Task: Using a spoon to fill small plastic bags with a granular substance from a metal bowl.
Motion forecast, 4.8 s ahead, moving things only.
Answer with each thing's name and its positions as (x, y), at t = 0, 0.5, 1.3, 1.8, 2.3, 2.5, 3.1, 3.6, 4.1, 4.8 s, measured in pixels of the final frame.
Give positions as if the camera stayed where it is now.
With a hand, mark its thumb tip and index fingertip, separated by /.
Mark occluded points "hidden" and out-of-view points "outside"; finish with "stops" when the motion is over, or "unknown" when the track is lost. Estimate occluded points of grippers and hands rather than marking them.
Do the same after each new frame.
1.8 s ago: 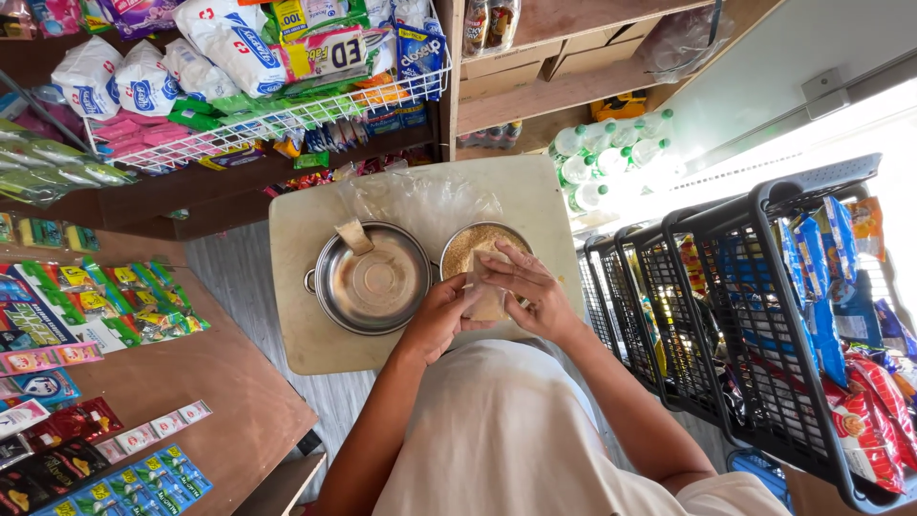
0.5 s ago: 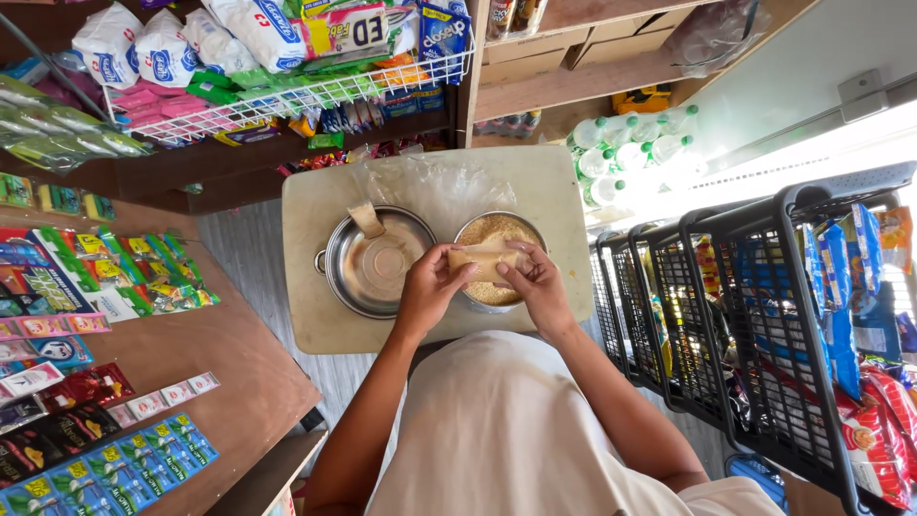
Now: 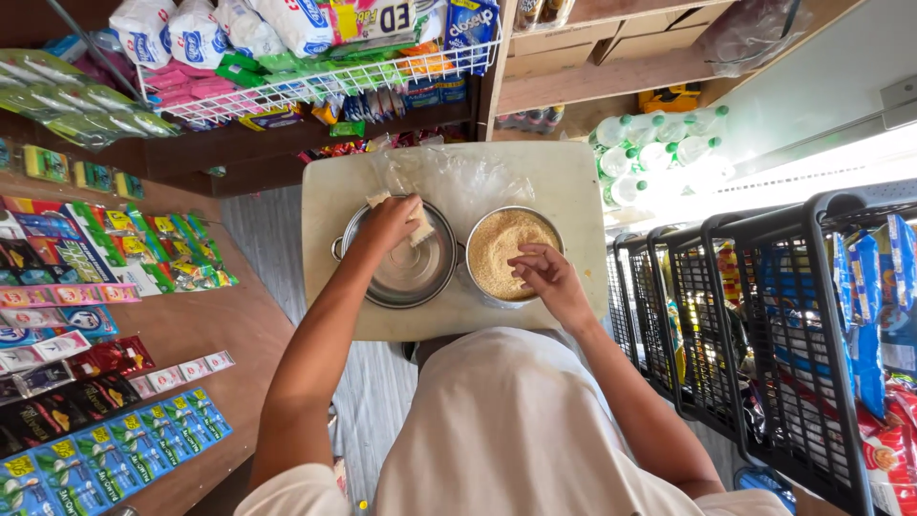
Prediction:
filled small plastic packet: (418, 225) (415, 220) (411, 215) (409, 208) stops
small clear plastic bag: hidden hidden hidden hidden hidden hidden hidden (467, 193) (491, 230) (511, 249)
left hand: (422, 222)/(416, 205) (409, 204)/(412, 192) (404, 207)/(404, 197) (396, 199)/(400, 195) (418, 197)/(412, 174) (450, 194)/(452, 178) (467, 213)/(464, 194) (452, 204)/(445, 175) (454, 233)/(446, 211) (514, 259)/(510, 234)
right hand: (523, 268)/(521, 248) (532, 276)/(527, 262) (519, 274)/(516, 265) (519, 274)/(515, 265) (516, 272)/(512, 263) (519, 269)/(514, 261) (525, 272)/(520, 261) (515, 259)/(523, 237) (535, 243)/(530, 235) (532, 243)/(530, 262)

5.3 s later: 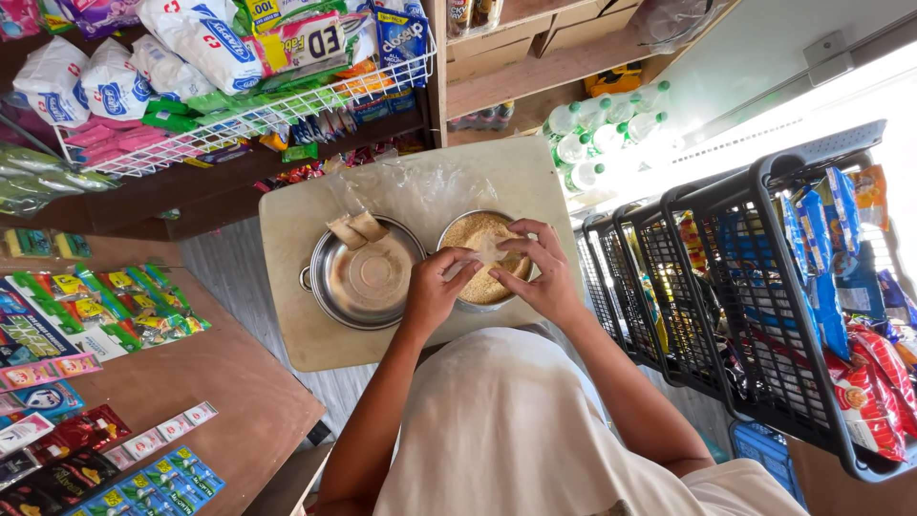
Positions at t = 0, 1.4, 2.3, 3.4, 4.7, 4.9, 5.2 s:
small clear plastic bag: (480, 257) (455, 254) (468, 251) (454, 256) (466, 251) stops
left hand: (477, 263)/(474, 256) (396, 277)/(396, 264) (479, 261)/(467, 238) (463, 267)/(448, 242) (474, 260)/(457, 244) stops
right hand: (495, 272)/(503, 245) (516, 223)/(517, 221) (480, 245)/(484, 234) (506, 253)/(506, 245) (480, 264)/(489, 242) (479, 264)/(481, 252) (475, 281)/(474, 258)

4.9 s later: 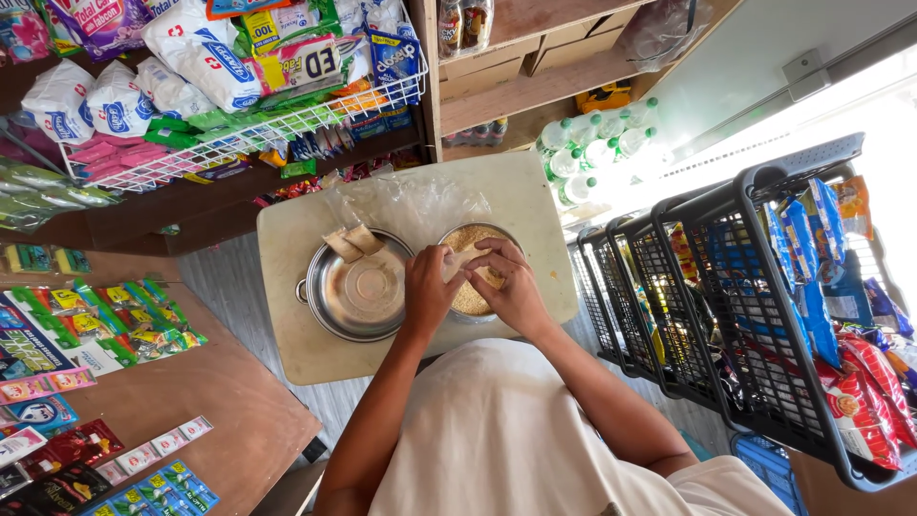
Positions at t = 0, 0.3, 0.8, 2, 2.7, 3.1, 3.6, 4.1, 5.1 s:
small clear plastic bag: (457, 262) (456, 267) (458, 266) (434, 280) (442, 271) (446, 267) (456, 269) (453, 269) (446, 274)
metal spoon: hidden hidden hidden (503, 252) (514, 259) (514, 248) (482, 261) (498, 256) (513, 266)
left hand: (466, 273)/(451, 252) (464, 272)/(451, 259) (454, 268)/(444, 259) (443, 276)/(428, 272) (452, 268)/(439, 263) (450, 266)/(442, 258) (461, 274)/(452, 256) (462, 275)/(451, 258) (451, 278)/(440, 266)
right hand: (469, 275)/(471, 263) (465, 291)/(465, 269) (462, 293)/(461, 283) (516, 254)/(512, 249) (532, 249)/(524, 253) (554, 234)/(541, 239) (503, 250)/(498, 253) (523, 258)/(518, 254) (531, 256)/(522, 260)

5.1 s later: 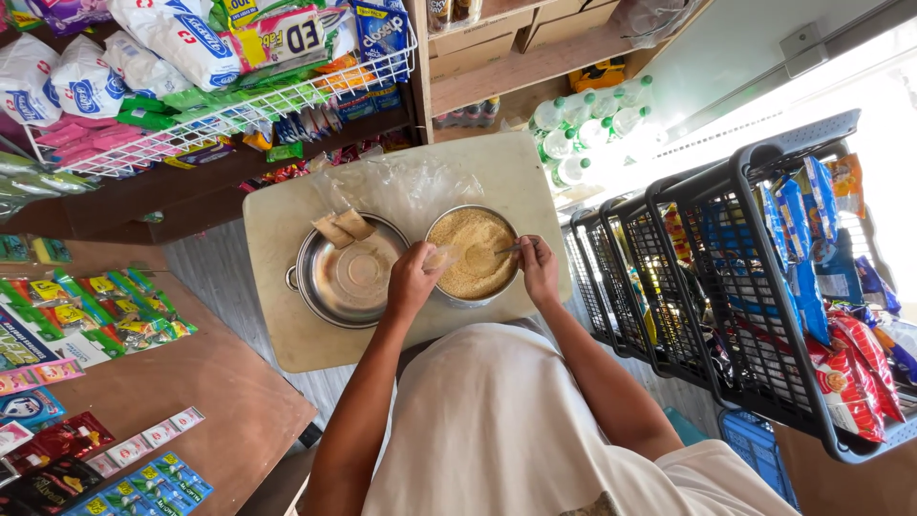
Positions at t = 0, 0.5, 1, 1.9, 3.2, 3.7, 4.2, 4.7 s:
metal spoon: (507, 249) (506, 232) (479, 246) (502, 230) (485, 243) (460, 257) (512, 227) (495, 246)
right hand: (525, 238)/(516, 243) (550, 213)/(536, 220) (505, 233)/(497, 237) (525, 222)/(516, 220) (513, 227)/(503, 232) (479, 271)/(470, 260) (542, 223)/(531, 222) (505, 241)/(498, 242)

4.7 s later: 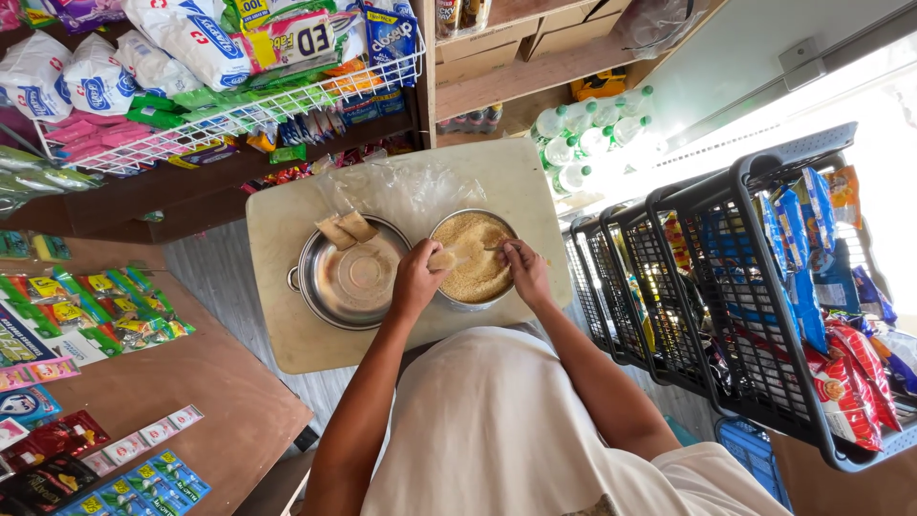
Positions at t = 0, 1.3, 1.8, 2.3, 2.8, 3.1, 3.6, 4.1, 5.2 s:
metal spoon: (497, 249) (469, 255) (515, 235) (500, 267) (512, 242) (505, 239) (466, 263) (501, 237) (510, 255)
right hand: (507, 244)/(500, 245) (485, 270)/(479, 262) (535, 226)/(528, 227) (511, 254)/(503, 259) (547, 228)/(533, 234) (542, 220)/(529, 226) (478, 265)/(473, 258) (533, 233)/(522, 233) (527, 244)/(518, 250)

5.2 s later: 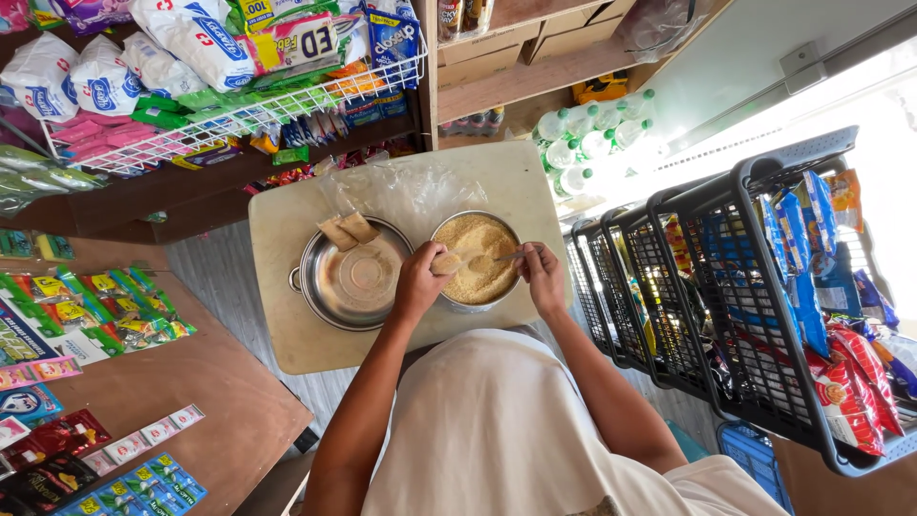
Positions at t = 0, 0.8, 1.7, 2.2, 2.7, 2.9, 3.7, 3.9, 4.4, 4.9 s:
metal spoon: (510, 257) (499, 245) (463, 263) (506, 235) (517, 257) (511, 265) (510, 238) (498, 243) (472, 259) (473, 253)
right hand: (527, 246)/(518, 251) (529, 232)/(518, 236) (477, 272)/(471, 264) (543, 230)/(530, 231) (524, 249)/(523, 249) (519, 254)/(517, 258) (549, 217)/(534, 224) (532, 221)/(520, 230) (487, 256)/(483, 252) (495, 263)/(490, 257)

